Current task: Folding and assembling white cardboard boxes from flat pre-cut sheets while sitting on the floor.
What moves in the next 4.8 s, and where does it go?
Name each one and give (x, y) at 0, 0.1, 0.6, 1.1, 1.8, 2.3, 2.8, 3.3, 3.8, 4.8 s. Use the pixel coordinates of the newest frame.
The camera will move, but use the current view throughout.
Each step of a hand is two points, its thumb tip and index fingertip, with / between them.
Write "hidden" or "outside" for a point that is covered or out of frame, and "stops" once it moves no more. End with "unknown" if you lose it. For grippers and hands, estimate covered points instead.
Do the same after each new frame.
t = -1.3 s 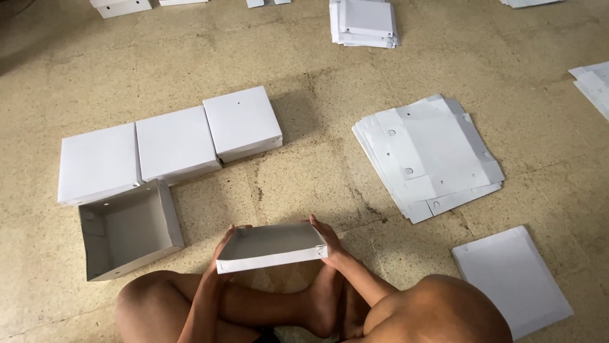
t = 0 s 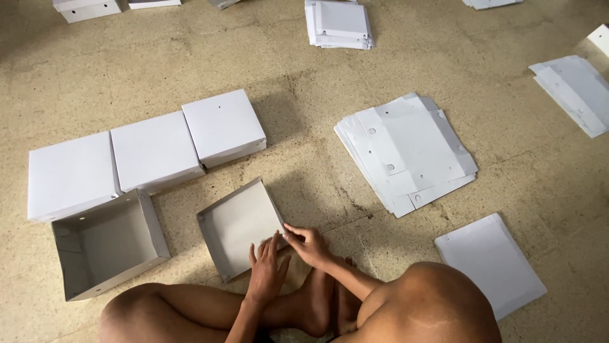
left hand: (289, 259)/(276, 234) (287, 259)/(281, 235) (282, 249)/(277, 237) (283, 248)/(279, 240) (281, 248)/(278, 248) (281, 251)/(279, 249) (279, 247)/(278, 247) (279, 249)/(280, 252) (277, 247)/(273, 250) (275, 245)/(276, 247)
right hand: (284, 235)/(284, 223) (286, 240)/(286, 224) (281, 240)/(283, 229) (283, 241)/(284, 244) (283, 248)/(283, 247) (281, 242)/(290, 251) (283, 245)/(282, 245) (284, 251)/(283, 249) (281, 246)/(282, 250) (284, 246)/(282, 245)

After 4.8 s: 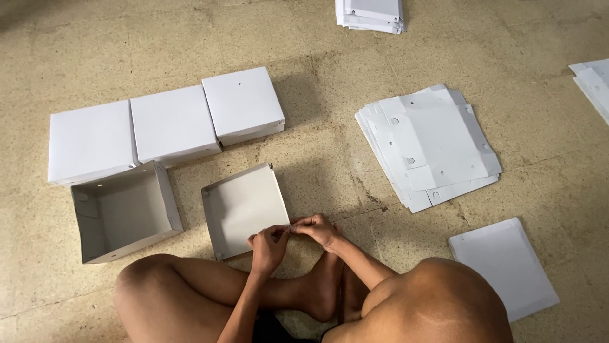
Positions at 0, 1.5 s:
shallow white cardboard box lid: (245, 210) (267, 214)
left hand: (286, 230)/(287, 232) (297, 254)/(296, 254)
right hand: (295, 231)/(293, 230) (301, 217)/(308, 195)

